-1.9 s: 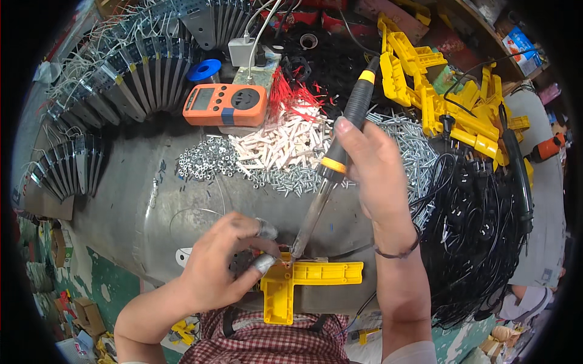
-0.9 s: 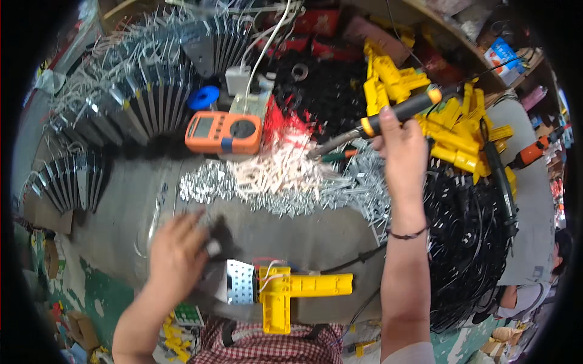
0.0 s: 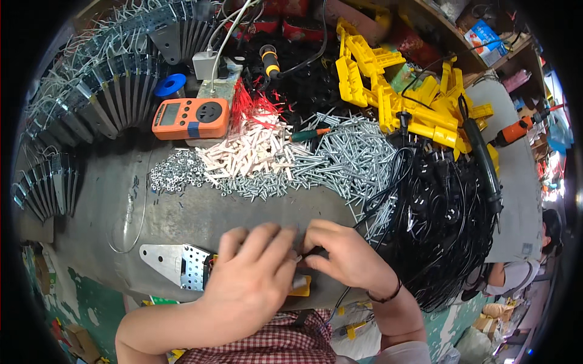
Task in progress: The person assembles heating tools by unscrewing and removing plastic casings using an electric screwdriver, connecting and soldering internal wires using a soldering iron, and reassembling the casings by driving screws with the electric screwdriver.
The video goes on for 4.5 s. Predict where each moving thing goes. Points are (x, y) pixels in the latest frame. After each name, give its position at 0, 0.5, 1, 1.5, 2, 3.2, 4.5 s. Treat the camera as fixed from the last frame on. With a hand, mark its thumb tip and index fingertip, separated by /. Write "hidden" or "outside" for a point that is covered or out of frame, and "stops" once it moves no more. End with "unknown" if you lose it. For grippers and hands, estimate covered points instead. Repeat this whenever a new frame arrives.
yellow heating tool with metal plate: (219, 271) (233, 284) (237, 287) (237, 271) (240, 272) (232, 272) (220, 252)
small green and orange screwdriver: (312, 134) (312, 134) (312, 134) (312, 134) (312, 134) (325, 271) (240, 252)
left hand: (286, 281)/(287, 254) (239, 277)/(237, 260) (239, 269)/(243, 254) (254, 290)/(249, 273) (245, 286)/(240, 276) (238, 305)/(242, 292) (272, 312)/(256, 294)
right hand: (306, 262)/(305, 249) (262, 268)/(261, 254) (265, 263)/(266, 255) (277, 273)/(271, 262) (265, 282)/(270, 275) (298, 280)/(301, 282) (241, 245)/(240, 272)

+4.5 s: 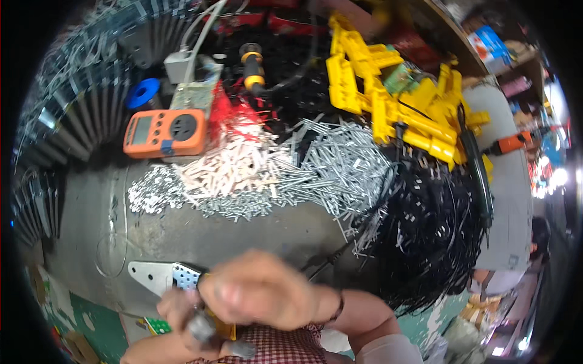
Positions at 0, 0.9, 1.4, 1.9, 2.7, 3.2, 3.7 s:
yellow heating tool with metal plate: (202, 282) (211, 273) (212, 274) (206, 271) (205, 272) (216, 269) (212, 273)
small green and orange screwdriver: (223, 293) (290, 213) stops
yellow plastic casing cover: hidden hidden hidden hidden (366, 90) (259, 202) (314, 327)
left hand: (261, 341)/(244, 329) (226, 310)/(237, 280) (227, 317)/(231, 299) (227, 322)/(224, 308) (229, 330)/(218, 300) (233, 329)/(226, 301) (233, 328)/(227, 299)
right hand: (224, 304)/(226, 321) (300, 275)/(300, 257) (252, 285)/(247, 272) (229, 281)/(219, 270) (359, 107)/(375, 95) (292, 223)/(291, 184) (296, 306)/(293, 288)

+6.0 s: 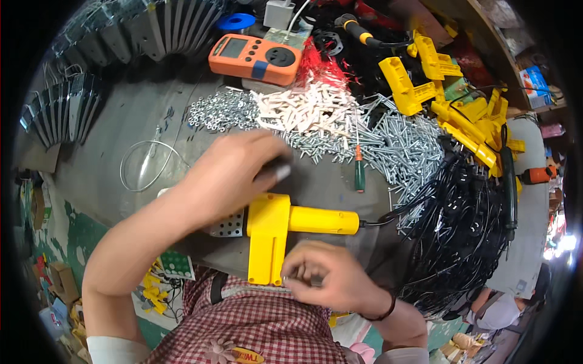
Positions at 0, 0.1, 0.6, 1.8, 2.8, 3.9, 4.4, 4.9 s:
yellow heating tool with metal plate: (269, 218) (269, 218) (269, 216) (259, 219) (261, 212) (288, 251) (266, 222) (269, 242)
yellow plastic casing cover: (276, 226) (276, 226) (272, 227) (266, 229) (268, 216) (288, 261) (270, 232) (269, 253)
long silver screw: hidden hidden hidden hidden hidden (373, 166) (283, 203) hidden
long silver screw: hidden hidden hidden hidden hidden (377, 164) (298, 258) hidden
left hand: (273, 180)/(278, 164) (253, 257)/(255, 241) (243, 288)/(252, 279) (281, 169)/(293, 158) (325, 238)/(341, 209) (345, 212)/(372, 206) (273, 190)/(293, 176) (289, 217)/(317, 208)
right hand: (292, 271)/(290, 260) (285, 289)/(284, 276) (298, 244)/(298, 235) (352, 220)/(354, 197) (387, 163)/(387, 159) (375, 176)/(362, 148) (310, 263)/(312, 252) (298, 253)/(297, 236)

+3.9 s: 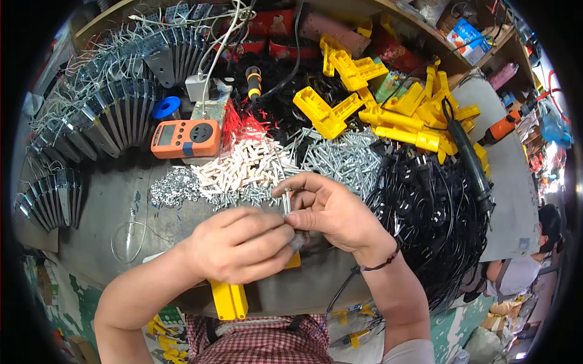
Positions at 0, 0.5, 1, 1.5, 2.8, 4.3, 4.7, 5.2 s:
yellow heating tool with metal plate: (228, 288) (225, 269) (231, 284) (237, 271) (232, 266) (234, 258) (247, 243) (237, 255)
yellow plastic casing cover: (230, 295) (230, 276) (233, 293) (237, 286) (234, 267) (236, 259) (249, 244) (244, 268)
dark green electric screwdriver: (470, 162) (470, 162) (470, 162) (473, 155) (346, 250) (337, 290) (263, 348) (274, 355)
long silver screw: (284, 204) (234, 250) hidden hidden hidden hidden hidden hidden
long silver screw: (289, 200) (266, 292) hidden hidden hidden hidden hidden hidden
left hand: (272, 248)/(289, 239) (224, 242)/(237, 227) (244, 260)/(262, 248) (251, 265)/(239, 256) (280, 275)/(280, 259) (284, 272)/(288, 249) (296, 250)/(289, 231) (235, 275)/(249, 241)
right hand: (285, 213)/(275, 191) (279, 295)/(277, 285) (257, 288)/(251, 275) (479, 183)/(489, 167) (309, 282)/(312, 212) (315, 312)/(328, 227) outside/(293, 298) (266, 363)/(279, 283)

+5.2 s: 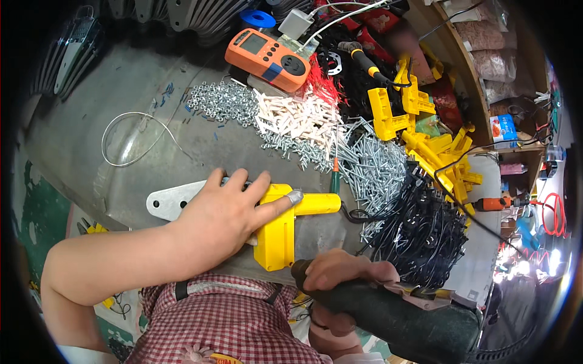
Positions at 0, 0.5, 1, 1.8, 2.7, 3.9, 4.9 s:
yellow heating tool with metal plate: (275, 207) (279, 213) (273, 215) (270, 245) (297, 220) (264, 237) (252, 234)
yellow plastic casing cover: (278, 224) (280, 230) (276, 232) (271, 264) (302, 223) (266, 246) (253, 244)
dark green electric screwdriver: (394, 314) (368, 333) (320, 334) (400, 243) (457, 286) (382, 243) (355, 240)
left hand: (254, 228)/(292, 197) (253, 240)/(293, 215) (246, 240)/(285, 217) (255, 260)/(284, 251) (267, 225)/(302, 190) (233, 258)/(252, 198) (222, 139)/(236, 128)
right hand: (337, 334)/(372, 248) (325, 361)/(348, 289) (370, 333)/(336, 301) (386, 233)/(345, 196) (482, 309)/(496, 233) (415, 242)/(407, 217) (386, 236)/(376, 215)

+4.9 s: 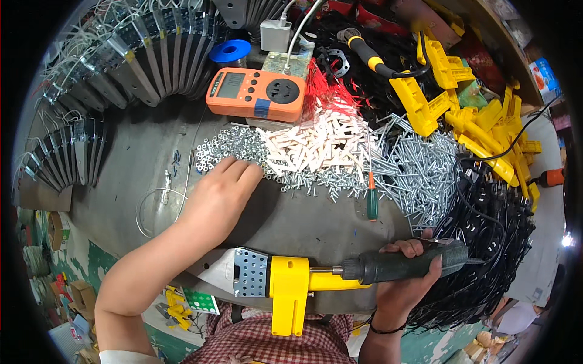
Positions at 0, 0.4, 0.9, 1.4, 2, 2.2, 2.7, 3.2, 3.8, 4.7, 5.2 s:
dark green electric screwdriver: (405, 264) (404, 264) (405, 266) (407, 266) (407, 264) (408, 265) (412, 263) (422, 264) (416, 279) (414, 281) (411, 281)
long silver screw: (311, 294) (311, 294) (311, 294) (311, 294) (311, 294) (311, 294) (311, 294) (311, 294) (315, 285) (317, 282) hidden
left hand: (242, 189)/(251, 176) (245, 266)/(242, 260) (247, 269)/(242, 266) (248, 270)/(242, 268) (243, 272)/(245, 270) (244, 272)/(244, 270) (253, 277)/(259, 265) (260, 279)/(257, 264) (263, 291)/(258, 263) (263, 232)/(260, 205) (240, 239)/(238, 231)
right hand: (440, 256)/(429, 230) (441, 256)/(430, 228) (446, 262)/(437, 237) (445, 260)/(435, 237) (443, 257)/(433, 235) (441, 258)/(434, 235) (443, 256)/(436, 238) (458, 257)/(449, 231) (449, 275)/(446, 243) (445, 280)/(445, 248) (443, 280)/(441, 243)

